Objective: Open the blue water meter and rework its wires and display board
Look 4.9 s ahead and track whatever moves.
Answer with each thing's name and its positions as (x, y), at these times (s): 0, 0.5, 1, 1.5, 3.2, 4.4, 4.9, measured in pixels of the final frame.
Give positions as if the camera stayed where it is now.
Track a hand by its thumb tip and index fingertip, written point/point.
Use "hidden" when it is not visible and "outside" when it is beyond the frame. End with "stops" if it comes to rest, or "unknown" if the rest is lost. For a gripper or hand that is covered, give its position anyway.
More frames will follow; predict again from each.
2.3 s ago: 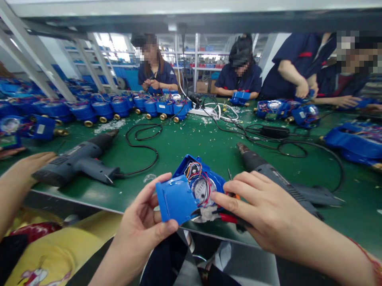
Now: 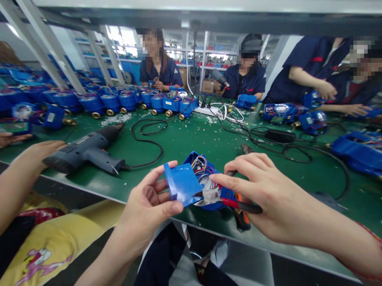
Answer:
blue plastic display board housing: (183, 185) (181, 183) (179, 182) (183, 192) (187, 202) (184, 205) (183, 202)
red-handled cutting pliers: (227, 202) (224, 198) (226, 204) (238, 197) (216, 195) (214, 190) (232, 184)
left hand: (189, 202)/(175, 165) (186, 199)/(174, 165) (177, 183)/(174, 164) (192, 202)/(172, 168) (193, 218)/(179, 181) (189, 218)/(176, 181) (192, 215)/(173, 178)
right hand: (236, 196)/(210, 182) (230, 189)/(212, 182) (237, 188)/(217, 185) (248, 194)/(229, 174) (227, 189)/(209, 180) (225, 183)/(209, 175) (236, 182)/(224, 161)

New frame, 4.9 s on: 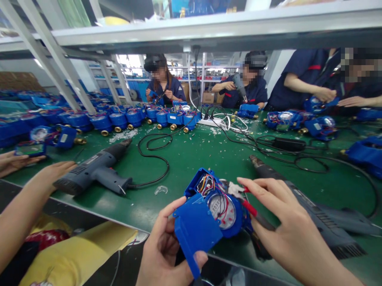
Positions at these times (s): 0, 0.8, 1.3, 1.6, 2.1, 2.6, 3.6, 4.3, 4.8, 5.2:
blue plastic display board housing: (196, 229) (195, 227) (195, 228) (198, 228) (196, 227) (194, 223) (187, 231) (196, 249) (201, 248) (205, 252)
red-handled cutting pliers: (248, 205) (232, 208) (234, 212) (238, 212) (233, 211) (228, 210) (268, 230) (239, 246) (239, 242) (239, 242)
left hand: (208, 246)/(184, 200) (205, 240)/(186, 198) (206, 242)/(186, 199) (206, 241)/(187, 199) (206, 239)/(186, 197) (207, 238)/(181, 198) (160, 227)/(177, 206) (189, 228)/(187, 211) (199, 232)/(188, 227) (202, 237)/(187, 238)
right hand: (252, 202)/(237, 180) (239, 199)/(224, 187) (244, 207)/(225, 194) (243, 209)/(222, 199) (247, 204)/(226, 184) (240, 209)/(225, 191) (270, 227)/(259, 200) (254, 246)/(237, 217) (252, 242)/(238, 216) (254, 242)/(234, 215)

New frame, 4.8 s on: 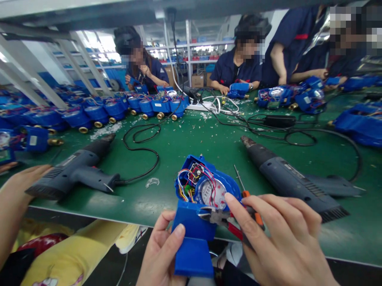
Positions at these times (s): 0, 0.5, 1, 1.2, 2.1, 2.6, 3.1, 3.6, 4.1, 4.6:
blue plastic display board housing: (193, 236) (196, 241) (193, 239) (193, 240) (185, 227) (185, 228) (188, 228) (188, 229) (183, 228) (186, 230)
red-handled cutting pliers: (230, 225) (231, 225) (231, 228) (250, 208) (224, 244) (212, 261) (216, 261) (219, 259) (224, 267) (228, 275)
left hand: (189, 221)/(180, 217) (191, 227)/(179, 228) (190, 227)/(174, 225) (191, 231)/(177, 230) (188, 226)/(169, 229) (188, 227)/(167, 235) (192, 228)/(169, 236) (192, 226)/(172, 237) (186, 227)/(167, 230) (188, 230)/(169, 230)
right hand: (244, 222)/(228, 200) (246, 222)/(225, 200) (249, 223)/(225, 206) (258, 205)/(237, 189) unknown

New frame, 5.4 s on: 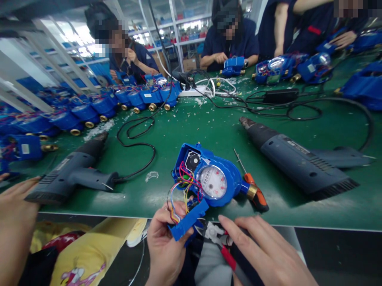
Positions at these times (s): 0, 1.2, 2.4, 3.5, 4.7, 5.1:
red-handled cutting pliers: (224, 249) (224, 252) hidden (235, 245) (218, 261) (211, 265)
left hand: (194, 224)/(177, 227) (191, 223)/(175, 233) (190, 221)/(176, 230) (191, 222)/(179, 238) (191, 218)/(175, 232) (189, 219)/(176, 236)

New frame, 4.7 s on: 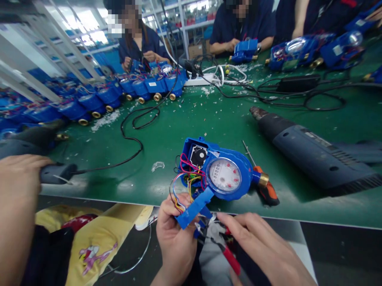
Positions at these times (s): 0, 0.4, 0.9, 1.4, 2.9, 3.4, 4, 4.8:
blue plastic display board housing: (196, 210) (195, 211) (194, 211) (199, 217) (196, 216) (198, 217) (198, 218) (196, 215)
red-handled cutting pliers: (226, 250) (218, 253) (219, 253) (236, 236) (224, 247) (225, 252) (226, 245) (229, 246)
left hand: (198, 207)/(182, 220) (196, 208)/(183, 224) (195, 209)/(186, 225) (199, 213)/(188, 230) (195, 213)/(186, 227) (197, 215)/(190, 231) (197, 216)/(184, 229) (197, 213)/(184, 227)
right hand: (241, 252)/(219, 217) (235, 253)/(214, 217) (246, 265)/(217, 225) (252, 246)/(228, 216) (245, 254)/(218, 217) (250, 253)/(218, 228) (243, 247)/(217, 218) (241, 247)/(218, 219)

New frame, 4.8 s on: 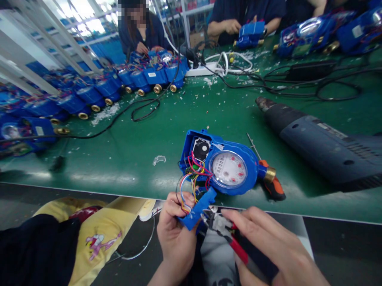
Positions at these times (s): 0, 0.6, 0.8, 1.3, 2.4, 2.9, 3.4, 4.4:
blue plastic display board housing: (198, 210) (199, 207) (199, 207) (203, 213) (196, 219) (193, 217) (188, 215) (191, 220)
red-handled cutting pliers: (233, 241) (224, 247) (224, 247) (241, 233) (68, 169) hidden hidden hidden
left hand: (200, 207)/(186, 221) (195, 207)/(191, 223) (194, 206)/(190, 224) (195, 211)/(194, 228) (198, 205)/(185, 198) unknown
right hand: (245, 242)/(222, 214) (244, 251)/(219, 221) (247, 250)/(220, 223) (252, 240)/(229, 216) (81, 165)/(102, 167) unknown

